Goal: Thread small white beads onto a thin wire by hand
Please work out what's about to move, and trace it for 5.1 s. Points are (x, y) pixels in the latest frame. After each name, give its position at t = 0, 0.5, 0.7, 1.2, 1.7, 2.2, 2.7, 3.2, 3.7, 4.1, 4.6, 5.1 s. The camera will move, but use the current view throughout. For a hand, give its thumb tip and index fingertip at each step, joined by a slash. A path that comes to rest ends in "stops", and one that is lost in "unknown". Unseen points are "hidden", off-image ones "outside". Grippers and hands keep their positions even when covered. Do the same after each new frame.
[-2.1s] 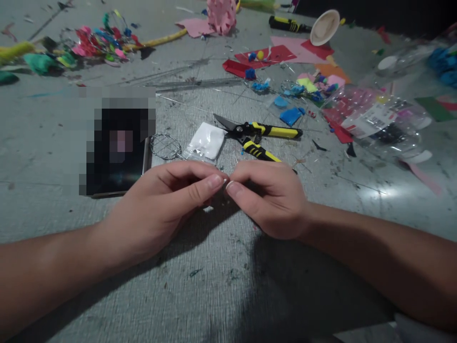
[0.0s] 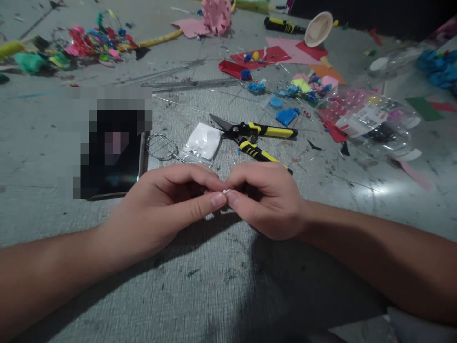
white oblong bead-like piece: (226, 191) (229, 204) (228, 196) (229, 202) (226, 191) (229, 205) (225, 197) hidden hidden hidden hidden (212, 184)
left hand: (233, 197)/(229, 193) (233, 202)/(232, 206) (231, 199)/(230, 200) (236, 205)/(232, 208) (230, 200)/(226, 195) (233, 195)/(225, 200) (233, 205)/(224, 204) (222, 186)/(219, 195) (209, 194)/(213, 189) (209, 182)/(208, 190) (218, 190)/(230, 188) (207, 185)/(207, 183)
right hand: (223, 196)/(232, 206) (225, 208)/(236, 214) (224, 197)/(236, 208) (227, 204)/(240, 214) (222, 192)/(234, 205) (224, 206)/(236, 215) (214, 210)/(235, 219) (216, 199)/(230, 212) (229, 170)/(224, 170) (220, 184)/(217, 184) (223, 181)/(213, 182) (217, 190)/(199, 186)

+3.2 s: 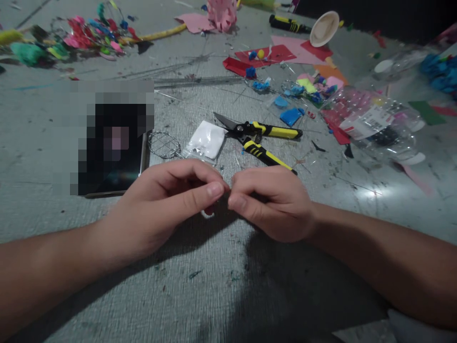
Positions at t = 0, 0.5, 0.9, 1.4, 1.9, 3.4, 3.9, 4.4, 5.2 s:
white oblong bead-like piece: hidden hidden hidden hidden (217, 184) (231, 189) (225, 191) (218, 171) (206, 158)
left hand: (229, 187)/(226, 196) (213, 194)/(216, 189) (212, 182)/(211, 190) (223, 191)/(235, 189) (211, 185)/(211, 183) (219, 196)/(230, 194) (226, 199)/(222, 194) (212, 175)/(218, 170) (206, 167)/(211, 156)
right hand: (222, 200)/(235, 214) (234, 170)/(229, 170) (224, 184)/(221, 184) (227, 181)/(216, 182) (222, 190)/(203, 186) (215, 196)/(233, 195) (223, 194)/(226, 196) (226, 177)/(220, 166) (240, 166)/(222, 150)

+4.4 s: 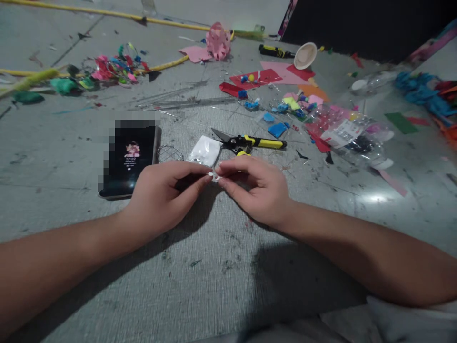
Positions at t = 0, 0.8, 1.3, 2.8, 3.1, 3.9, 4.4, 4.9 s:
white oblong bead-like piece: (214, 177) (205, 167) (214, 181) (216, 181) (217, 183) (213, 178) hidden hidden
left hand: (210, 180)/(215, 176) (205, 174)/(209, 166) (214, 184)/(220, 177) (223, 186)/(220, 179) (226, 188)/(223, 187) (219, 182)/(219, 175) (215, 176)/(216, 182) (205, 165)/(205, 170)
right hand: (221, 181)/(216, 173) (231, 173)/(217, 161) (218, 187)/(216, 181) (222, 188)/(222, 185) (224, 185)/(219, 188) (224, 174)/(221, 180) (220, 187)/(225, 191) (220, 190)/(208, 191)

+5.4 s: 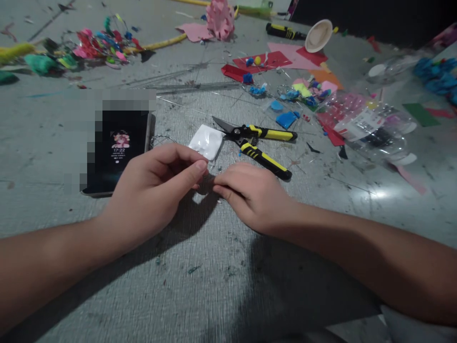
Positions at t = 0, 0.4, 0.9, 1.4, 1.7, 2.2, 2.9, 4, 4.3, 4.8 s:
left hand: (210, 166)/(207, 170) (211, 167)/(209, 172) (213, 170)/(217, 170) (219, 181)/(217, 179) (218, 183)/(217, 185) (221, 186)/(220, 185) (219, 176)/(214, 178) (218, 176)/(218, 170) (217, 187)/(217, 184) (210, 185)/(211, 175)
right hand: (214, 189)/(211, 194) (211, 199)/(212, 185) (207, 210)/(209, 195) (222, 184)/(215, 183) (223, 182)/(220, 187) (241, 158)/(251, 182) (233, 162)/(232, 173) (227, 163)/(225, 158) (229, 162)/(228, 166) (225, 170)/(225, 175)

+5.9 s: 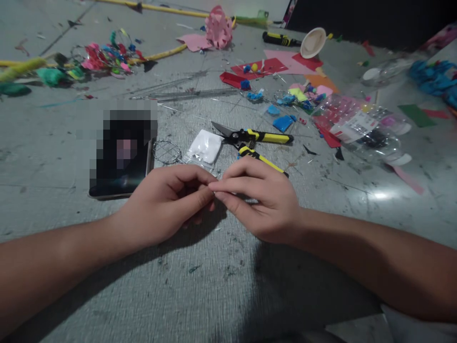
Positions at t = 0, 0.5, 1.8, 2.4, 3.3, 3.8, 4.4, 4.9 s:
tiny white bead: hidden hidden hidden hidden (224, 195) (227, 209) (226, 198) (228, 213)
left hand: (219, 194)/(220, 199) (217, 200)/(217, 207) (222, 236)/(216, 238) (224, 199)/(223, 204) (233, 199)/(224, 198) (236, 216)/(226, 213) (233, 206)/(226, 201) (231, 217)/(227, 213)
right hand: (221, 193)/(209, 192) (215, 197)/(215, 188) (232, 183)/(233, 194) (236, 175)/(245, 196) (222, 198)/(242, 219) (228, 216)/(248, 233) (224, 201)/(242, 219) (222, 224)/(243, 231)

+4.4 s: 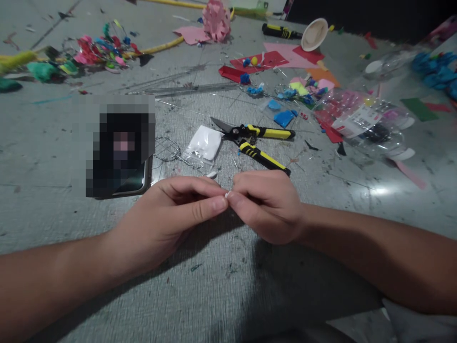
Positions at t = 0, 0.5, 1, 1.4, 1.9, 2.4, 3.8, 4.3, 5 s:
white oblong bead-like piece: (211, 174) (211, 174) (211, 174) (211, 174) (211, 174) (211, 174) (211, 174) (213, 176) (221, 177)
tiny white bead: (227, 195) (229, 210) (229, 211) (230, 212) (227, 216) (228, 215) hidden (227, 211) hidden
left hand: (236, 203)/(227, 198) (233, 214)/(229, 210) (234, 214)/(231, 213) (233, 212)/(232, 218) (232, 216)/(239, 213) (231, 218)/(236, 213) (221, 214)/(231, 213) (209, 189)/(213, 179) (205, 187)/(213, 182)
right hand: (226, 198)/(244, 216) (224, 222)/(245, 228) (226, 221)/(246, 230) (228, 228)/(251, 232) (225, 234)/(247, 228) (227, 231)/(249, 229) (243, 156)/(256, 191) (234, 158)/(251, 186) (220, 177)/(225, 188)

